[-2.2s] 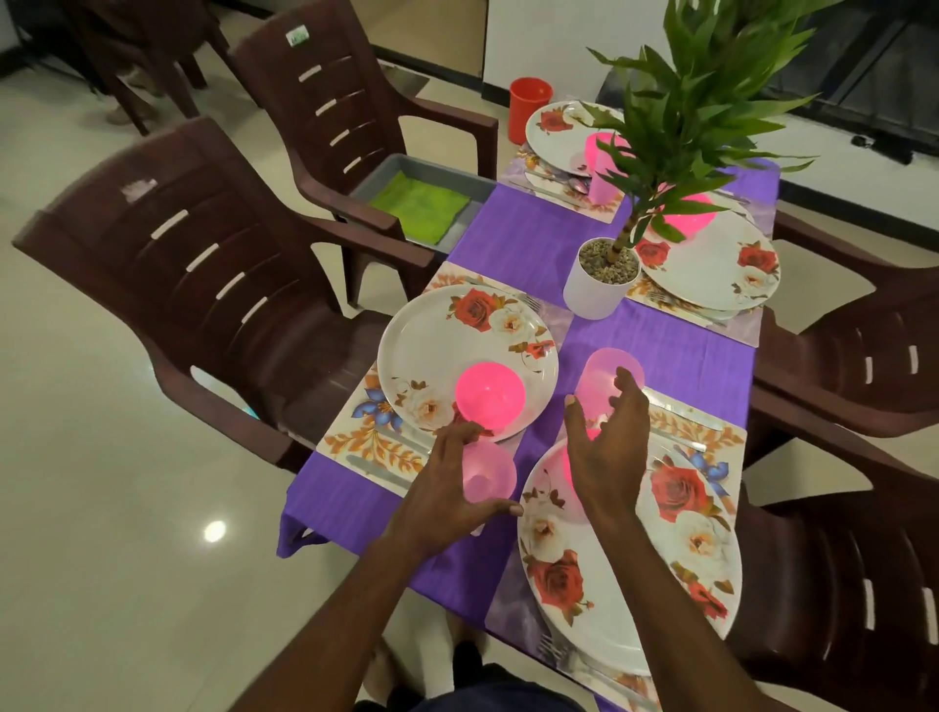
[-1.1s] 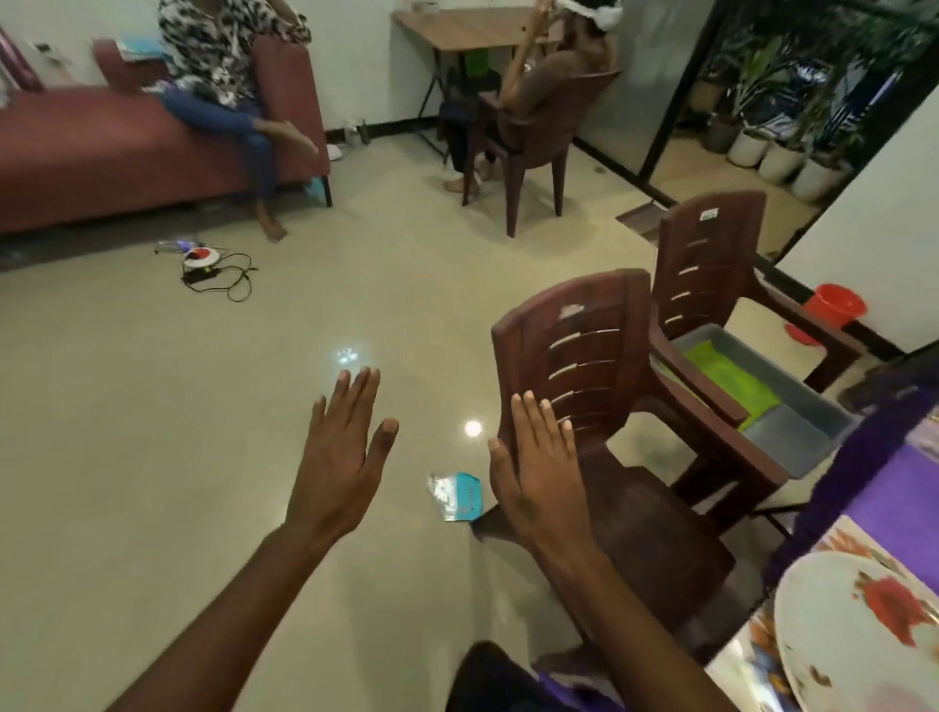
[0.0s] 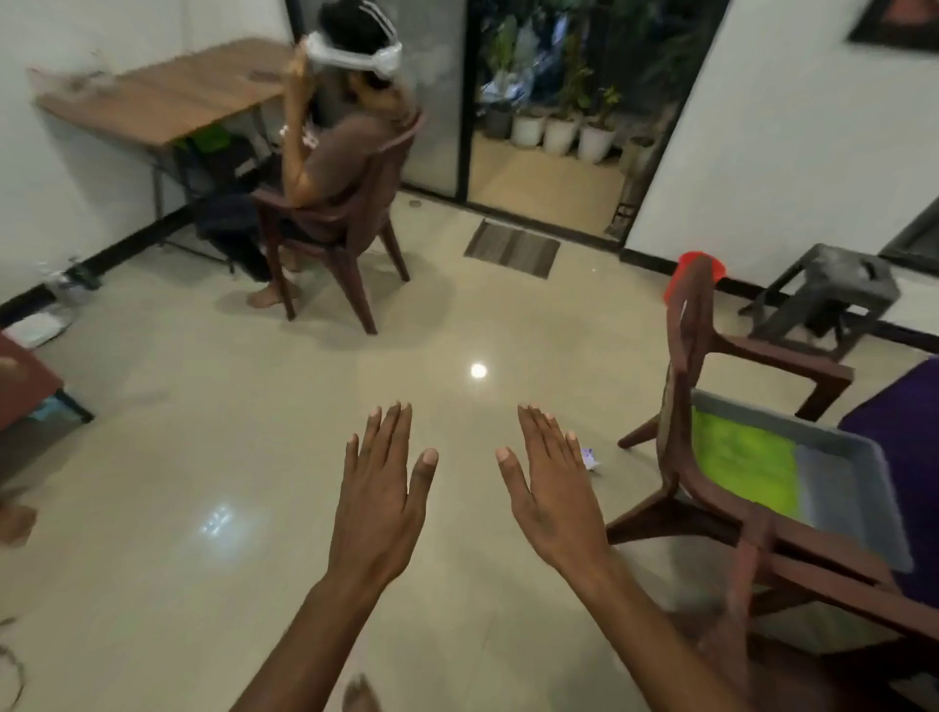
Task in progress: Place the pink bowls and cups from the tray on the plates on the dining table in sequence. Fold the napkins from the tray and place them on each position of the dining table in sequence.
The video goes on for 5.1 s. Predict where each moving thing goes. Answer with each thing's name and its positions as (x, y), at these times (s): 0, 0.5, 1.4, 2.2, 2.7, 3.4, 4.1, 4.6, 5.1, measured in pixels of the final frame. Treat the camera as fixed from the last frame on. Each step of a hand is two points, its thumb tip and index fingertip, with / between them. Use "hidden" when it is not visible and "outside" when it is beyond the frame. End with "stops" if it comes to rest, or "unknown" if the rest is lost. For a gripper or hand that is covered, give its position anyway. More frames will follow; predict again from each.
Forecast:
lime green napkin: (747, 462) (747, 462) (747, 462) (747, 462) (747, 462) (747, 462) (745, 464) (755, 463) (775, 453)
left hand: (429, 456)/(406, 407) (527, 288)/(527, 264) (717, 170)/(735, 173) (882, 226)/(909, 239) (921, 286)/(937, 316) (854, 430)/(848, 435) (789, 484)/(795, 485) (800, 483)/(811, 481) (820, 472)/(826, 479)
right hand: (506, 452)/(525, 406) (561, 299)/(590, 283) (731, 187)/(765, 192) (886, 234)/(918, 253) (884, 262)/(869, 310) (757, 402)/(749, 415) (696, 439)/(695, 445) (703, 442)/(696, 450) (721, 435)/(719, 445)

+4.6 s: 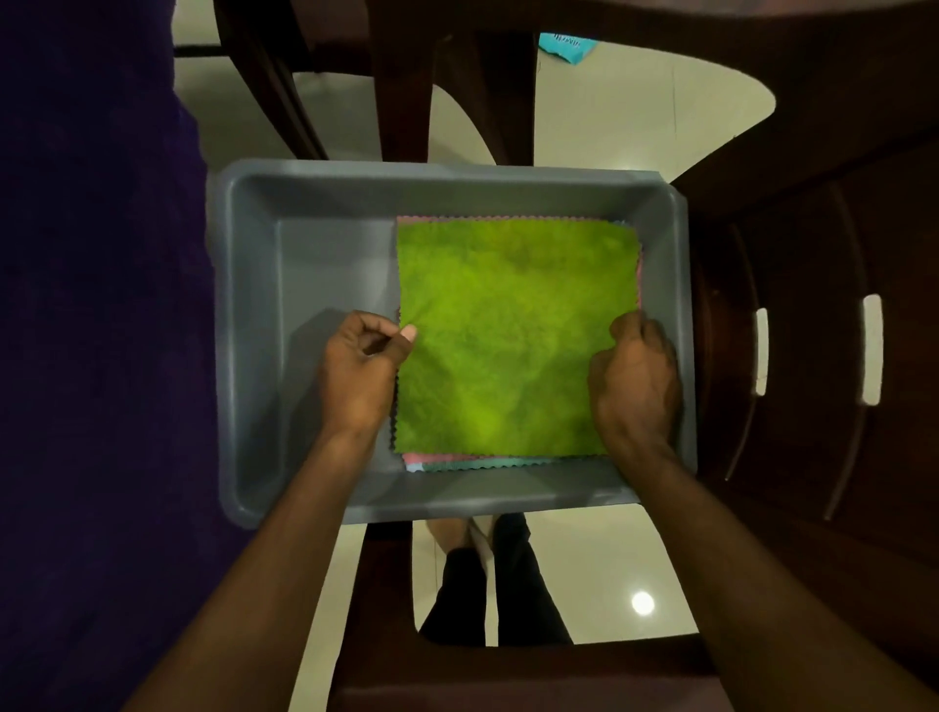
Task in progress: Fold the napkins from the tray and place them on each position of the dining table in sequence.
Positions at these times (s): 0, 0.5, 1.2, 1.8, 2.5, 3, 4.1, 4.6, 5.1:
lime green napkin: (511, 338) (503, 343) (492, 404) (475, 416) (495, 413) (525, 407) (523, 399) stops
left hand: (411, 333)/(395, 338) (387, 348)/(386, 312) (343, 393)/(365, 367) (300, 397)/(328, 360) (350, 354)/(343, 328) (415, 412)/(407, 408) (411, 414)/(404, 420) (399, 409)/(395, 412) (394, 426)/(396, 415)
right hand: (615, 354)/(620, 332) (619, 353)/(626, 313) (631, 419)/(629, 367) (620, 459)/(619, 427) (622, 360)/(639, 336) (615, 409)/(638, 355) (632, 424)/(636, 384) (639, 431)/(632, 383) (651, 428)/(638, 386)

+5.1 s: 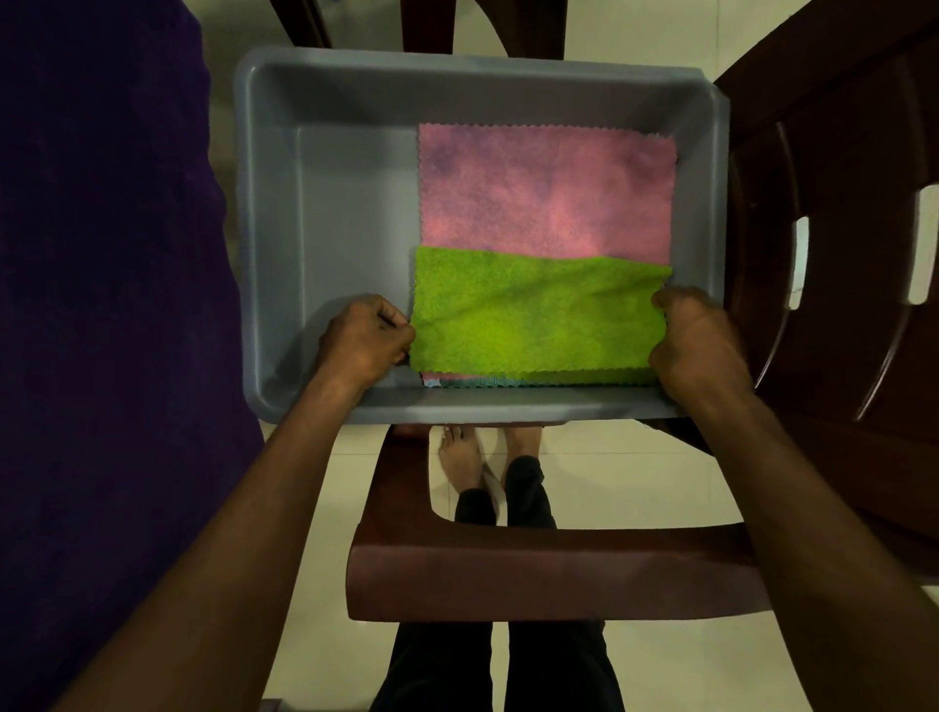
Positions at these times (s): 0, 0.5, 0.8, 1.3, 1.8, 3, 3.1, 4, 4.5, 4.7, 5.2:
lime green napkin: (537, 314) (528, 314) (535, 316) (536, 283) (555, 263) hidden hidden hidden hidden hidden hidden
left hand: (413, 338)/(415, 330) (426, 271)/(403, 257) (486, 292)/(462, 224) (427, 232)/(419, 222) (331, 133)/(336, 137) unknown
right hand: (675, 348)/(664, 306) (653, 312)/(652, 272) (630, 273)/(623, 239) (635, 262)/(634, 261) (773, 146)/(772, 173) unknown

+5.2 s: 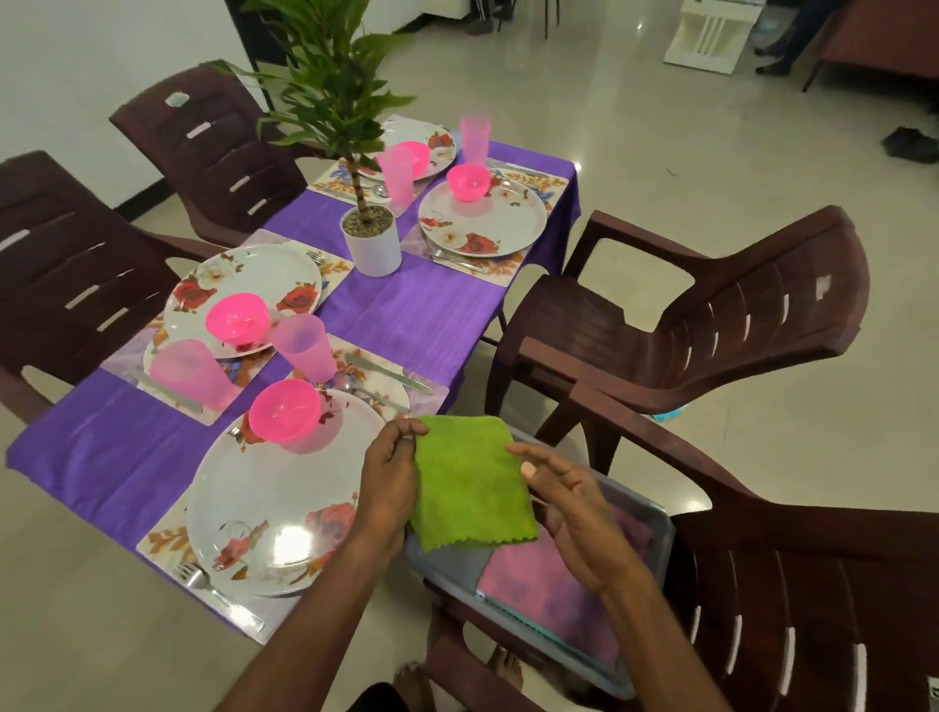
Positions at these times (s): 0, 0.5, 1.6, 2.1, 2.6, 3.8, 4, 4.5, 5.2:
lime green napkin: (469, 480) (421, 368) (388, 317) stops
pink napkin with dark stains: (549, 584) (549, 584) (549, 584) (549, 584) (549, 584) (559, 558) (559, 557) (558, 553) (554, 560)
left hand: (414, 439)/(431, 435) (386, 382)/(377, 353) (388, 344)/(347, 315) (392, 324)/(355, 311) (514, 434)/(512, 417) (513, 521)/(506, 524) (512, 520)/(508, 523) (509, 514)/(504, 516) (498, 507)/(504, 492)
right hand: (521, 473)/(514, 442) (455, 356)/(437, 337) (417, 322)/(405, 307) (429, 310)/(423, 290) (580, 526)/(580, 513) (623, 596)/(620, 576) (621, 596)/(619, 576) (628, 584)/(629, 573) (626, 609)/(628, 576)

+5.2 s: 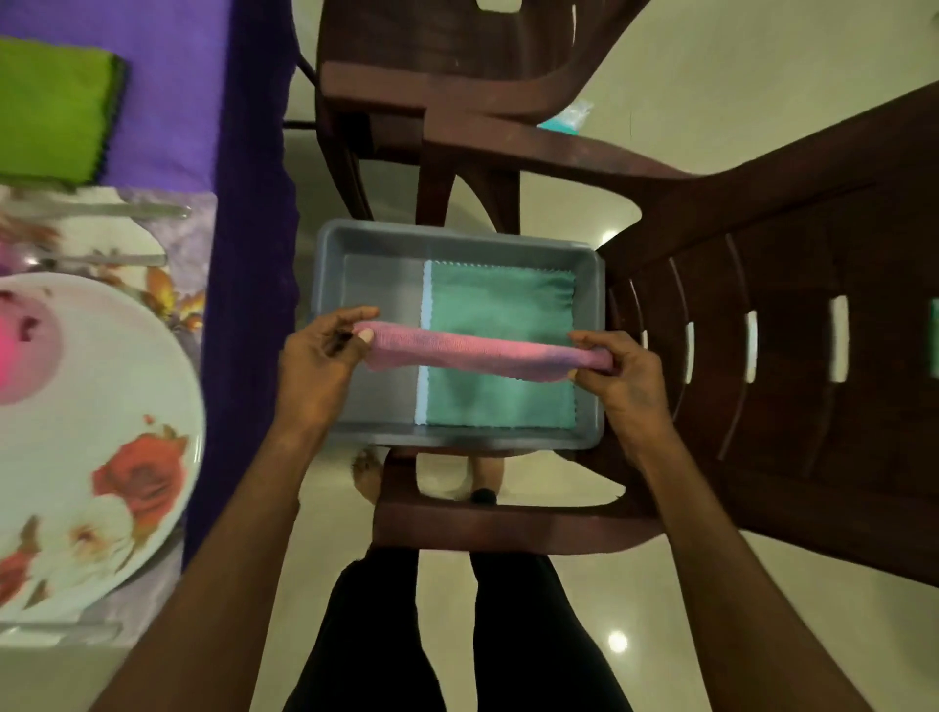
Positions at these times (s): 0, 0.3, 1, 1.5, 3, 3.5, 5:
pink napkin with dark stains: (481, 354) (456, 340) (356, 397) (315, 424) (177, 630) (212, 615) (244, 632)
left hand: (366, 334)/(368, 310) (302, 341)/(293, 301) outside/(39, 293) outside (101, 482)/(4, 274) (114, 441)/outside (152, 506)/(240, 421)
right hand: (575, 376)/(569, 338) (612, 348)/(602, 330) (660, 292)/(644, 282) (545, 383)/(545, 341) (124, 531)/(119, 461) (121, 511)/(141, 421) (152, 544)/(105, 534)

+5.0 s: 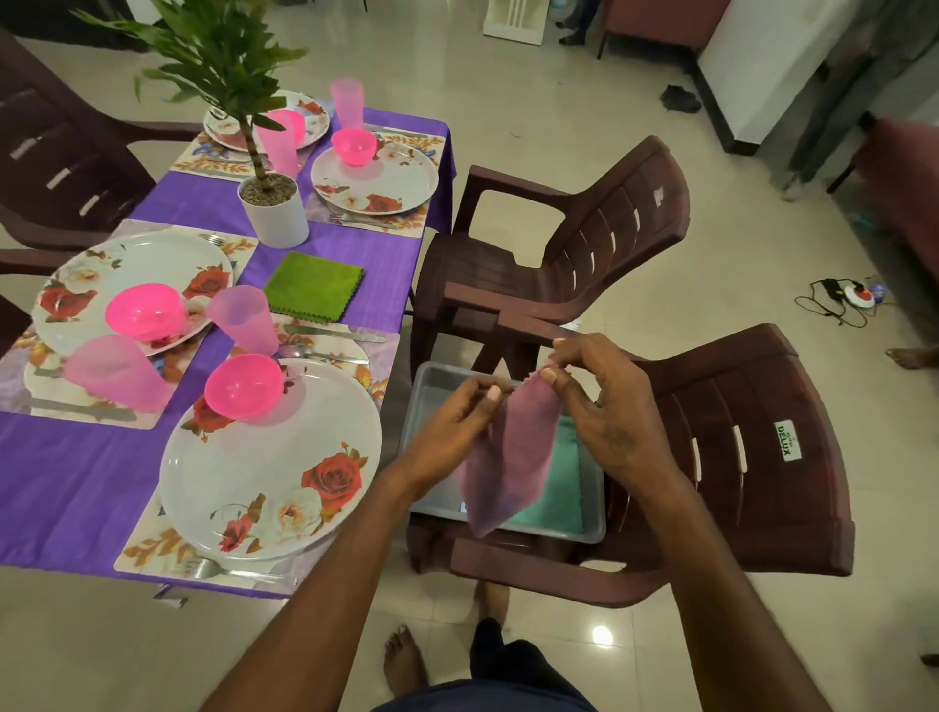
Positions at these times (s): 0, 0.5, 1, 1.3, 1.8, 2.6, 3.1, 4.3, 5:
pink napkin with dark stains: (512, 448) (593, 446) (662, 452) (696, 471) (710, 484) (627, 442) (620, 404) (568, 440) (580, 414)
left hand: (504, 397)/(512, 389) (545, 463)/(544, 387) (582, 478)/(578, 452) (600, 490)/(596, 396) (597, 500)/(597, 488) (509, 396)/(514, 388) (496, 373)/(499, 358) (468, 372)/(469, 366) (472, 432)/(476, 378)
right hand: (553, 371)/(551, 366) (602, 359)/(594, 346) (695, 358)/(686, 345) (731, 403)/(718, 379) (822, 399)/(790, 385) (752, 381)/(752, 375) (779, 392)/(772, 384) (682, 390)/(685, 385) (680, 438)/(691, 377)

